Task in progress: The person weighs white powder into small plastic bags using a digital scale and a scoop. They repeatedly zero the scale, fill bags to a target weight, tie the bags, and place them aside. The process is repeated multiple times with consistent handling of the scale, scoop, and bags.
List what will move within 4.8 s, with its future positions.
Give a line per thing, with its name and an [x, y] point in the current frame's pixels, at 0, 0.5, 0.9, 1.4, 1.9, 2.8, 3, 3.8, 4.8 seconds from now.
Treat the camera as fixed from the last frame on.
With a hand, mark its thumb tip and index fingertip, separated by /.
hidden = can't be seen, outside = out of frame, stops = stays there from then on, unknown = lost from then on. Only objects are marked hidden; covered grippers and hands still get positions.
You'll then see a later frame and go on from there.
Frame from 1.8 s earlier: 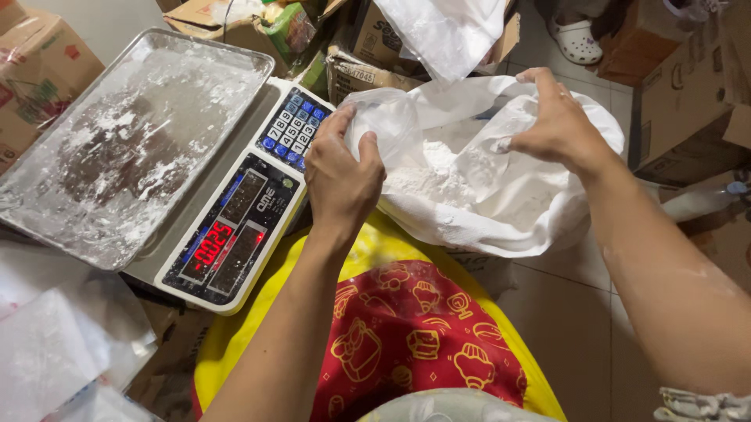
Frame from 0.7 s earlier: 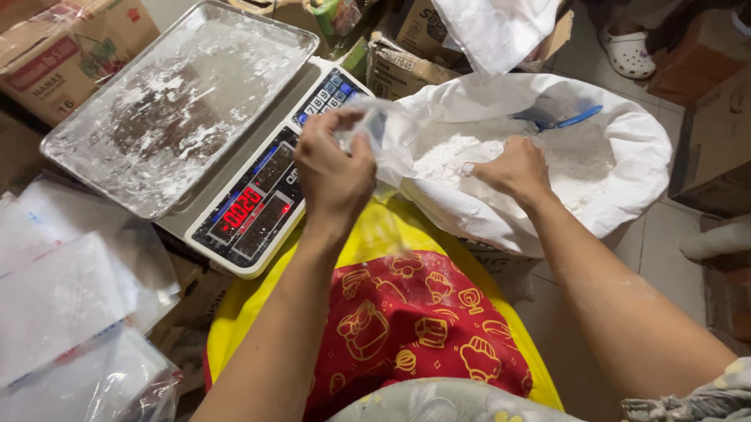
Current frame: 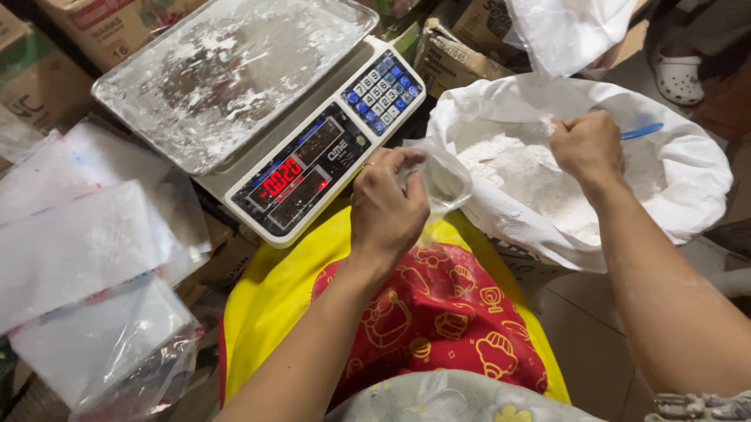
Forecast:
digital scale with steel tray: [264, 105] [264, 105] [264, 105] [264, 105] [268, 91] [286, 102] [291, 108] [286, 117] [268, 102]
small clear plastic bag: [437, 193] [431, 213] [388, 221] [257, 197] [262, 218] [332, 280] [329, 285] [339, 285] [292, 229]
left hand: [414, 172]/[419, 157] [401, 194]/[406, 183] [355, 161]/[345, 184] [161, 145]/[163, 174] [167, 136]/[200, 175] [264, 225]/[264, 220] [266, 216]/[266, 221] [254, 208]/[255, 219] [162, 165]/[205, 201]
right hand: [549, 127]/[556, 140] [564, 118]/[569, 128] [482, 111]/[485, 68] [374, 1]/[385, 16] outside/[377, 11] [395, 5]/[375, 25] [400, 15]/[379, 37] [393, 13]/[372, 45] [376, 18]/[365, 35]

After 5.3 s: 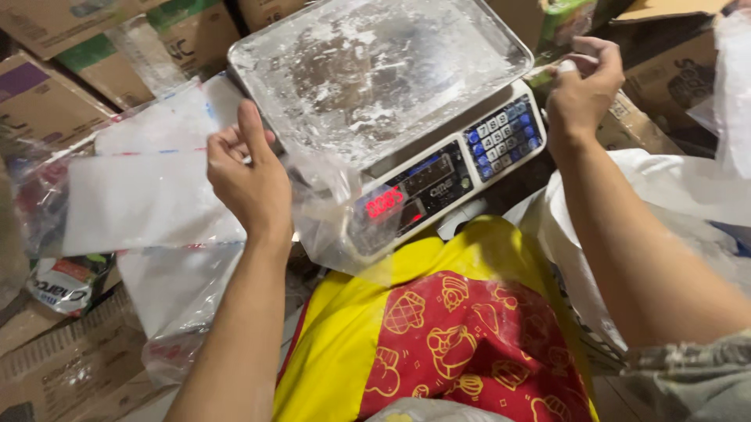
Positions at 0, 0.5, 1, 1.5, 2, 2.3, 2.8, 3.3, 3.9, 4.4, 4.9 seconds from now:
small clear plastic bag: [340, 217] [507, 213] [525, 240] [501, 265] [503, 273] [502, 271] [499, 256] [551, 231] [568, 232] [579, 233] [590, 241]
translucent plastic scoop cup: hidden hidden [674, 273] [674, 273] [674, 273] [674, 273] [674, 273] [674, 273] [674, 273] [687, 292] [664, 287]
left hand: [253, 105]/[254, 133] [501, 174]/[469, 145] [492, 233]/[503, 222] [463, 245]/[481, 232] [479, 270]/[497, 260] [477, 270]/[491, 255] [481, 247]/[478, 234] [540, 222]/[550, 196] [546, 202]/[564, 185] [571, 204]/[572, 187] [585, 210]/[588, 190]
right hand: [564, 62]/[574, 46] [522, 188]/[531, 153] [549, 266]/[529, 225] [528, 174]/[522, 152] [519, 174]/[537, 139] [517, 171]/[539, 142] [516, 172]/[526, 146] [548, 217]/[549, 193] [680, 249]/[721, 229] [687, 275]/[696, 260] [649, 261]/[663, 263]

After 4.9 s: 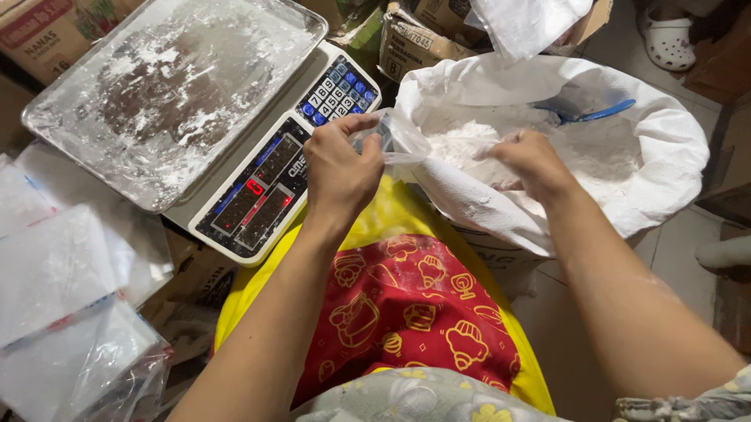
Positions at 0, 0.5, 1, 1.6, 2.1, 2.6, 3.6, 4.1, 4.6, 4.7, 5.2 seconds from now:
small clear plastic bag: [393, 155] [386, 157] [376, 155] [403, 138] [478, 131] [525, 126] [534, 128] [524, 139] [506, 129] [504, 126] [496, 93]
translucent plastic scoop cup: [493, 168] [531, 139] [467, 145] [500, 137] [565, 92] [608, 62] [625, 59] [622, 57] [637, 72] [640, 75] [522, 137]
left hand: [371, 132]/[372, 115] [363, 134]/[361, 119] [352, 139]/[351, 123] [399, 124]/[389, 96] [477, 97]/[482, 97] [526, 86]/[545, 82] [542, 93]/[570, 70] [534, 98]/[551, 49] [507, 91]/[524, 31] [502, 84]/[522, 25] [514, 24]/outside
right hand: [476, 153]/[495, 149] [543, 132]/[623, 119] [463, 149]/[479, 136] [532, 142]/[526, 141] [648, 61]/[624, 66] [618, 7]/outside [612, 2]/[663, 15] [602, 9]/[668, 14] unknown

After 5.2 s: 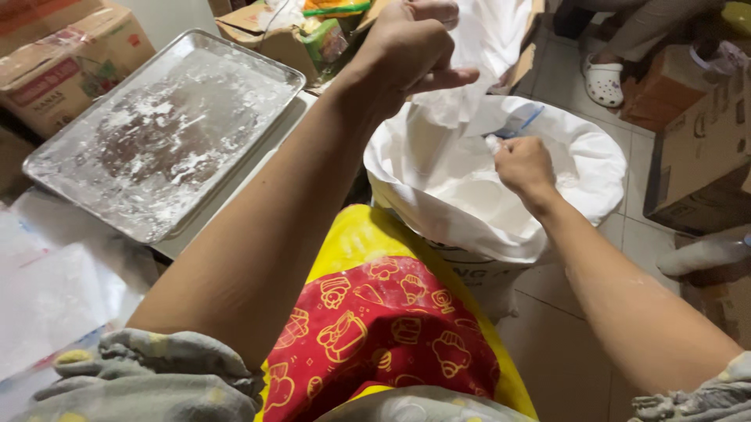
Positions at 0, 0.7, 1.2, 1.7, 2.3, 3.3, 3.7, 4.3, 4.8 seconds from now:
small clear plastic bag: [440, 117] [302, 63] [163, 91] [155, 119] [152, 130] [126, 95] stops
translucent plastic scoop cup: [475, 158] hidden hidden hidden hidden [475, 185] stops
blue plastic spoon: [516, 127] [516, 127] [516, 127] [516, 127] [516, 127] [516, 127] [481, 132] [512, 136] [496, 141]
left hand: [444, 62]/[465, 20] outside [75, 2]/outside [15, 33]/[54, 44] [42, 127]/[76, 129] [372, 121]/[377, 118] [453, 166]/[455, 161] [457, 174]/[459, 171] [443, 169]/[445, 165]
right hand: [490, 154]/[496, 165] [283, 117]/[281, 86] [174, 135]/[174, 98] [206, 138]/[191, 100] [212, 138]/[206, 114] [428, 134]/[419, 123] [497, 142]/[498, 141] [549, 154]/[544, 156] [535, 171]/[532, 165]

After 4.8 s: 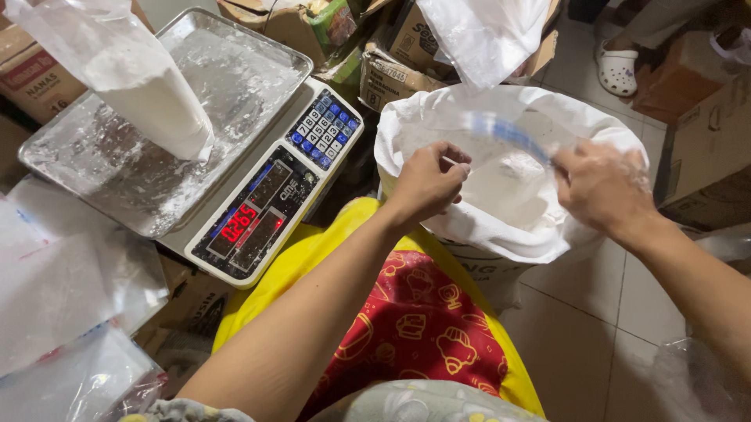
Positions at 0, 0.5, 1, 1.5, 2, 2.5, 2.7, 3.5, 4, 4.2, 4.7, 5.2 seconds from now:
small clear plastic bag: [135, 84] [135, 84] [135, 84] [118, 74] [127, 58] [123, 74] [132, 89] [127, 112] [127, 112] [123, 104] [123, 101] [112, 105]
blue plastic spoon: [516, 137] [520, 152] [404, 115] outside outside [32, 54] [55, 49] [182, 47] [127, 60] [108, 64] [68, 74] [76, 43]
left hand: [464, 168]/[465, 163] [454, 166]/[456, 160] [360, 132]/[349, 119] [172, 122]/[131, 102] [142, 105]/[56, 75] [145, 122]/[64, 95] [144, 130]/[69, 104] [138, 157]/[96, 143] [116, 146]/[76, 126] [116, 131]/[72, 100] [154, 106]/[54, 85] [131, 142]/[75, 126]
right hand: [557, 170]/[553, 163] [562, 172]/[558, 161] [472, 109]/[462, 130] outside outside [149, 13]/[169, 26] [189, 3]/[203, 32] outside/[254, 37] outside/[293, 1] unknown

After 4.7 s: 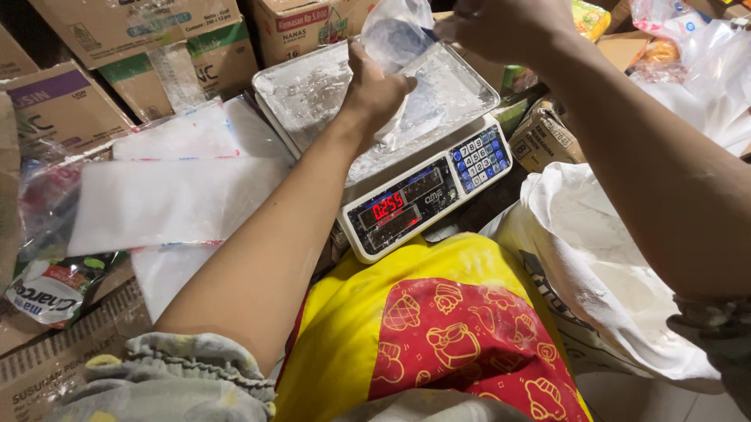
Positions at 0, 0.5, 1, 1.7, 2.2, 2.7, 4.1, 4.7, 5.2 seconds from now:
small clear plastic bag: [397, 68] [392, 69] [396, 71] [396, 71] [396, 71] [396, 71] [409, 69] [404, 92] [398, 84]
blue plastic spoon: [413, 38] [484, 23] [516, 88] [637, 236] [608, 232] [608, 232] hidden hidden hidden
left hand: [411, 81]/[346, 36] [377, 100]/[340, 71] [398, 131]/[395, 114] [558, 215]/[558, 202] [554, 206]/[554, 194] [503, 111]/[498, 94] outside [433, 71]/[404, 30] [416, 51]/[420, 22]
right hand: [442, 28]/[458, 22] [540, 20]/[532, 37] [572, 100]/[557, 119] [660, 238]/[673, 246] [650, 195]/[652, 178] [588, 138]/[575, 117] outside [421, 3]/[406, 11] outside/[400, 17]

